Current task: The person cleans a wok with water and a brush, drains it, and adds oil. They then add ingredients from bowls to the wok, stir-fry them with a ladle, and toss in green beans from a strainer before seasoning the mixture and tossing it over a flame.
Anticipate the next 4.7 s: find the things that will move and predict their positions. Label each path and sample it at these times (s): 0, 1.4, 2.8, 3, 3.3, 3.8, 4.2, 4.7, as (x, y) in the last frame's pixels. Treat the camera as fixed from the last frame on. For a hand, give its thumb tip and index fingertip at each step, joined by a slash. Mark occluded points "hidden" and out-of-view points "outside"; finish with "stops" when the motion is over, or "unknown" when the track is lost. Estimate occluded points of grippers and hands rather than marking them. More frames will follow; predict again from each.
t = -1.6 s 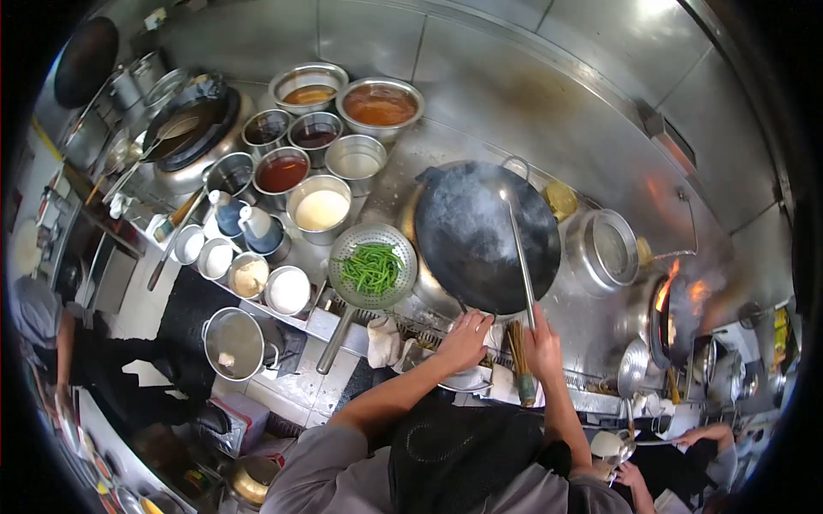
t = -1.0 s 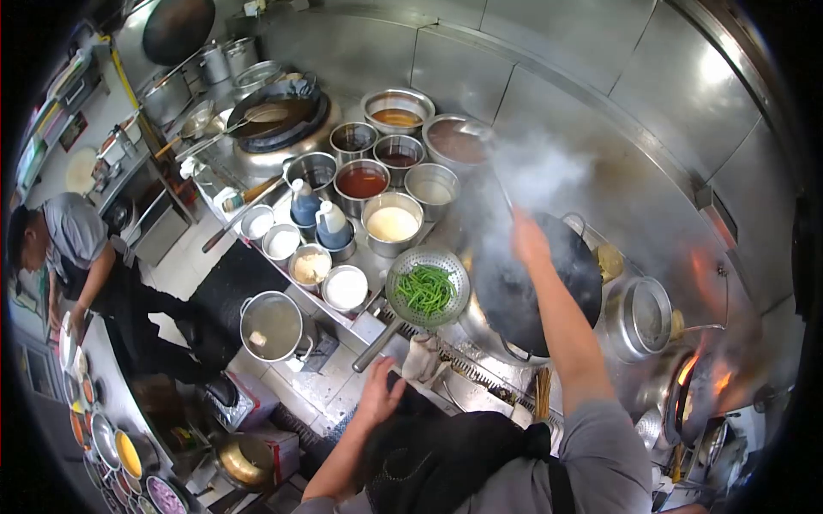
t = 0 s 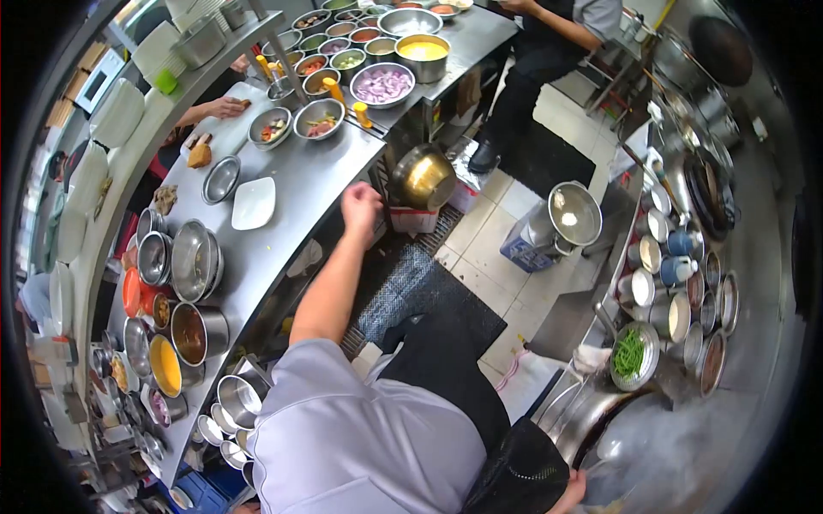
long steel ladle: (594, 466) (578, 498) (587, 484) (591, 474) (608, 463) outside (594, 494) (597, 477)
small steel bowl: (319, 120) (644, 444) (580, 230) (462, 157) (366, 146) (345, 141) stops
left hand: (371, 185)/(369, 183) (638, 417)/(643, 417) (541, 216)/(538, 218) (441, 159)/(435, 164) (364, 138)/(356, 141) (476, 204)/(478, 204) (581, 445)/(607, 447) (580, 449)/(605, 449)
right hand: (583, 467)/(576, 471) outside (566, 495)/(567, 492) (568, 485)/(570, 483) (570, 478)/(588, 482) outside (564, 504)/(574, 506) (570, 493)/(575, 489)

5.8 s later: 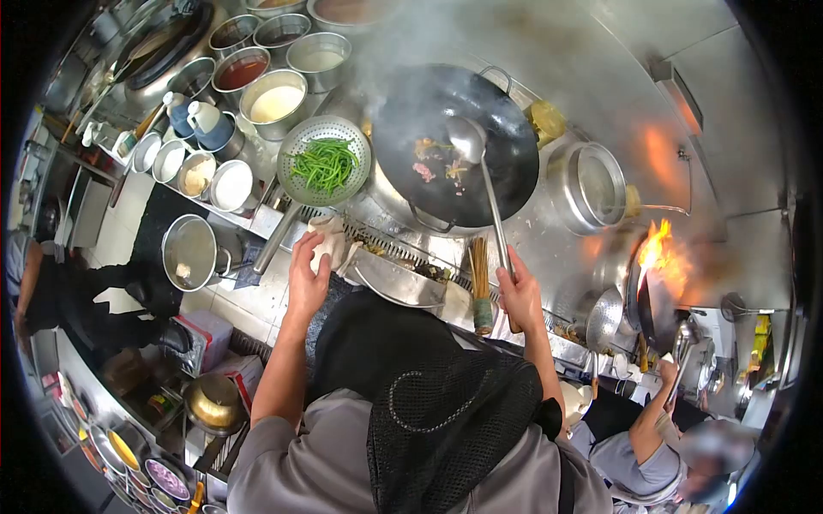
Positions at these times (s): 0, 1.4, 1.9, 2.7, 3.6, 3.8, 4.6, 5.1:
long steel ladle: (492, 206) (483, 200) (468, 201) (502, 178) (506, 197) (488, 195) (467, 194) (481, 192)
folded white cloth: (329, 239) (329, 239) (329, 239) (329, 239) (360, 242) (404, 238) (417, 218) (415, 218)
left hand: (326, 253)/(322, 234) (414, 256)/(423, 223) (347, 251)/(342, 220) (325, 254)/(314, 230) (364, 228)/(367, 217) (395, 212)/(410, 214) (426, 211)/(417, 203) (419, 211)/(415, 203)
right hand: (499, 269)/(507, 247) (489, 259)/(495, 239) (473, 248)/(478, 230) (500, 224)/(513, 209) (513, 256)/(519, 236) (498, 243)/(505, 222) (484, 247)/(483, 229) (489, 242)/(500, 219)

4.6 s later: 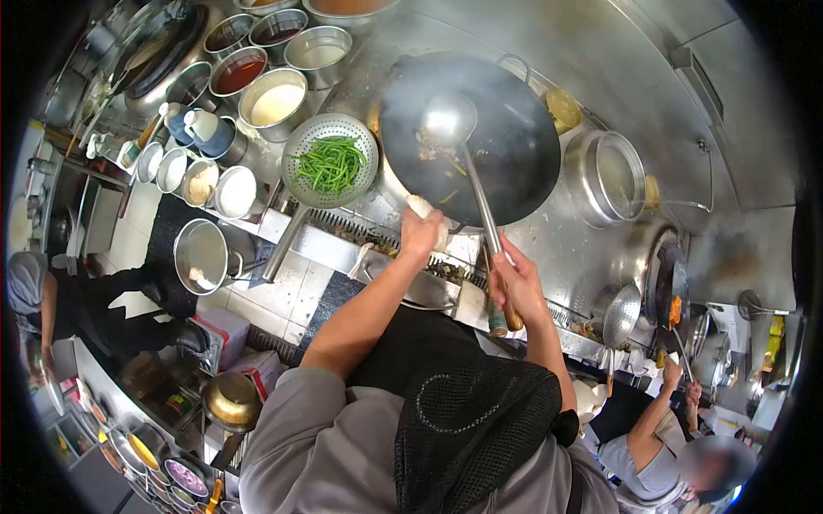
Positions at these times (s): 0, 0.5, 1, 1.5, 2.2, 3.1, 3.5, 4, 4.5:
long steel ladle: (478, 195) (494, 191) (552, 263) (486, 170) (528, 176) (488, 192) (484, 180) (481, 202) (527, 242)
right hand: (496, 253)/(497, 232) (503, 243)/(515, 218) (601, 339)/(598, 299) (511, 239)/(510, 209) (540, 236)/(546, 213) (498, 238)/(501, 221) (498, 226)/(501, 211) (511, 265)/(517, 235) (566, 309)/(567, 274)

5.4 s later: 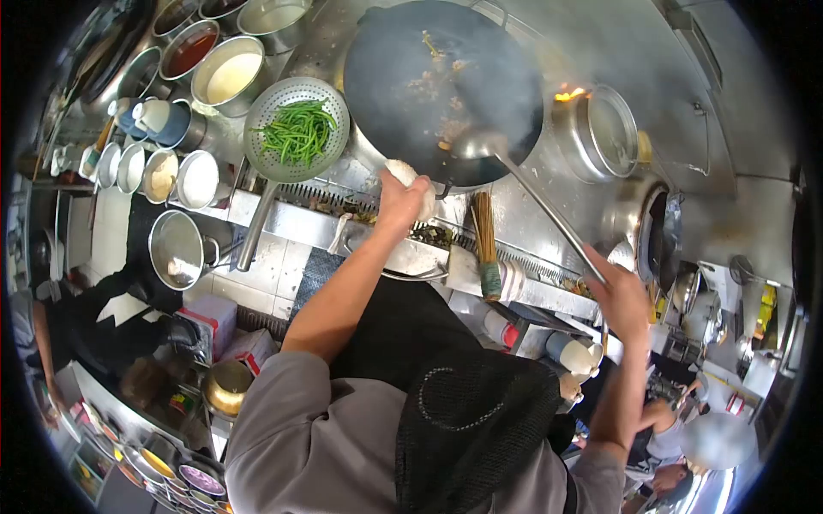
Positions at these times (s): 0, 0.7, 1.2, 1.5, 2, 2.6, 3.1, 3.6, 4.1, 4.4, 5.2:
long steel ladle: (547, 209) (463, 156) (460, 153) (506, 133) (504, 193) (498, 156) (458, 164) (490, 141) (491, 170) (552, 173) (218, 20)
folded white cloth: (411, 186) (412, 189) (412, 188) (410, 187) (409, 185) (411, 187) (411, 186) (301, 234) (304, 220) stops
left hand: (422, 176)/(399, 168) (431, 173)/(407, 158) (427, 176)/(408, 164) (426, 176)/(408, 164) (424, 174)/(411, 165) (424, 172)/(411, 164) (424, 173)/(407, 168) (304, 222)/(299, 210) (311, 223)/(290, 206) (312, 228)/(291, 208) (245, 236)/(221, 199)
right hand: (592, 279)/(589, 244) (482, 221)/(484, 202) (479, 222)/(481, 200) (499, 192)/(517, 172) (549, 272)/(551, 236) (497, 209)/(511, 186) (478, 228)/(478, 207) (502, 195)/(512, 173) (534, 240)/(533, 212) (561, 247)/(570, 220) (222, 48)/(243, 24)

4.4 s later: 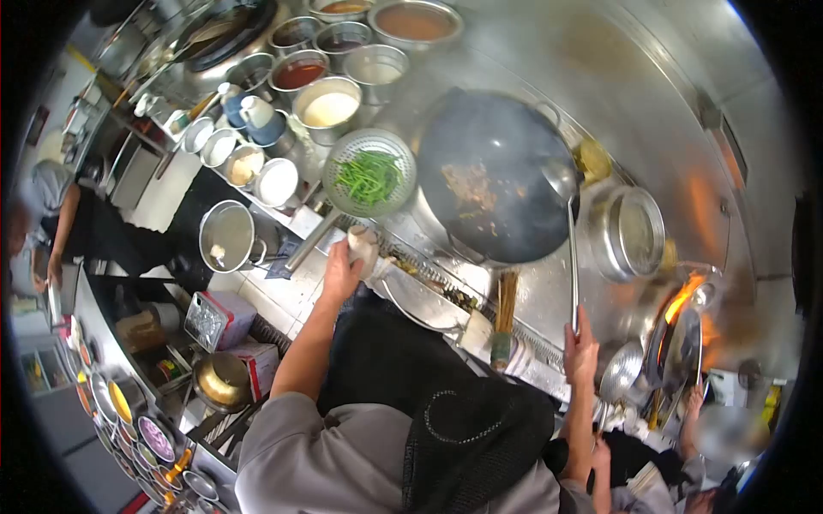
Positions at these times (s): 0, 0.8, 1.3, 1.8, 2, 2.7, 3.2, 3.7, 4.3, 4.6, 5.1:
long steel ladle: (572, 257) (335, 58) (348, 46) (541, 194) (529, 213) (543, 269) (503, 246) (531, 238) (555, 310) (590, 295) (558, 244)
left hand: (359, 259)/(347, 236) (306, 239)/(297, 202) (310, 226)/(304, 189) (427, 267)/(431, 230) (471, 274)/(481, 243) (472, 261)/(472, 254) (468, 266)/(475, 250) (462, 282)/(476, 256) (462, 282)/(478, 258) (460, 279)/(476, 256) (457, 285)/(469, 260)
right hand: (569, 325)/(581, 301) (333, 83)/(352, 69) (343, 68)/(363, 64) (539, 261)/(551, 240) (531, 260)/(542, 234) (553, 328)/(560, 300) (505, 301)/(513, 277) (534, 271)/(547, 248) (586, 379)/(589, 346) (619, 360)/(619, 329) (543, 292)/(558, 271)

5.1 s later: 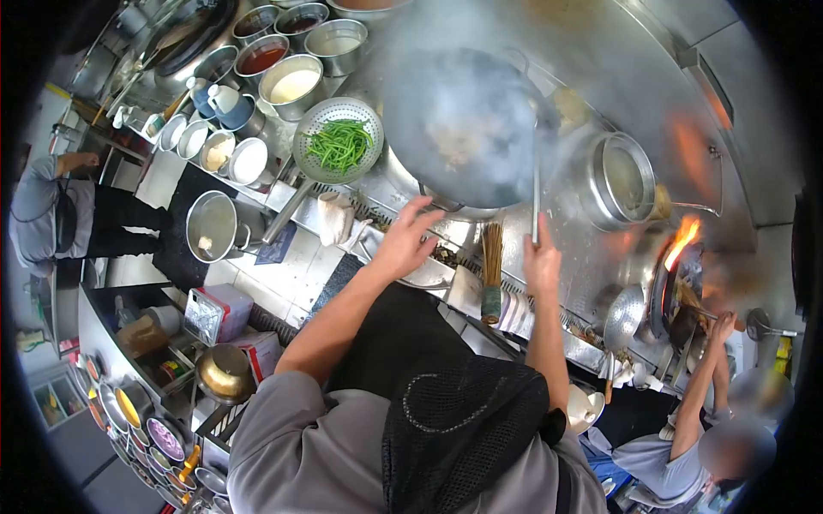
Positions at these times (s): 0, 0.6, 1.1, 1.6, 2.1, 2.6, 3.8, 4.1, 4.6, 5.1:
long steel ladle: (536, 186) (504, 171) (513, 226) (521, 206) (495, 193) (546, 258) (488, 192) (523, 195) (511, 186) (487, 187)
perforated steel strainer: (337, 141) (337, 140) (332, 136) (330, 134) (364, 127) (457, 101) (330, 144) stops
green beans: (338, 145) (339, 144) (332, 140) (329, 134) (359, 128) (437, 131) hidden hidden (448, 159) (448, 159)
dark sauce bottle with white top: (230, 105) (230, 105) (230, 105) (230, 105) (230, 105) (230, 105) (230, 105) (230, 105) (231, 100) (204, 89)
left hand: (431, 236)/(439, 208) (291, 227)/(277, 213) (298, 222)/(298, 225) (301, 250)/(300, 243) (340, 247)/(335, 241) (386, 195)/(379, 169) (302, 218)/(297, 218) (255, 115)/(207, 112) (252, 95)/(219, 105) (215, 82)/(192, 79)
right hand: (527, 238)/(540, 215) (507, 228)/(517, 204) (561, 315)/(559, 277) (502, 246)/(523, 230) (494, 257)/(507, 228) (546, 326)/(556, 298) (535, 260)/(527, 228) (596, 291)/(583, 238) (491, 236)/(513, 228) (517, 262)/(523, 229)

